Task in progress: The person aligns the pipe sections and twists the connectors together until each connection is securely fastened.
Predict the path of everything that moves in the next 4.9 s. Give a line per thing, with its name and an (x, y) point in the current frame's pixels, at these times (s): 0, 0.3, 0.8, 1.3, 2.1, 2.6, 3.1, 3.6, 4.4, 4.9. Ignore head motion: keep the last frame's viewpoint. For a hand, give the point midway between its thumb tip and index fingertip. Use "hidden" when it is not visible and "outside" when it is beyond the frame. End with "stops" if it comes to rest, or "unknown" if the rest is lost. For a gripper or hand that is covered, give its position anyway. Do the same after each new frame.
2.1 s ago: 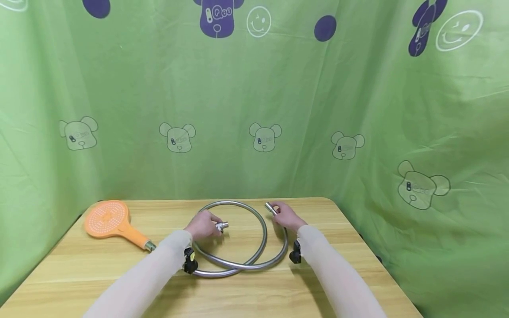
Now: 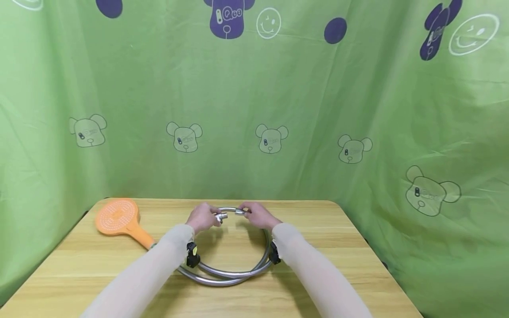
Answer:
right hand: (253, 212) (250, 214) (247, 216) stops

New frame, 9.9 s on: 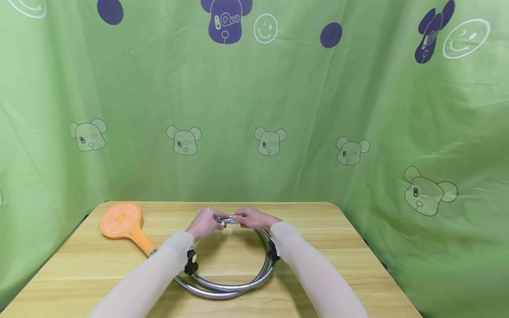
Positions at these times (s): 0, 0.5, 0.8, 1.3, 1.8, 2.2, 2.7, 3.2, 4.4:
small chrome valve connector: (223, 222) (223, 221) (222, 221) (223, 220) (223, 220) (226, 219) (230, 215) (241, 211) (252, 217)
right hand: (246, 220) (246, 221) (246, 221) (246, 221) (246, 220) (249, 222) (255, 220) (263, 217) (272, 223)

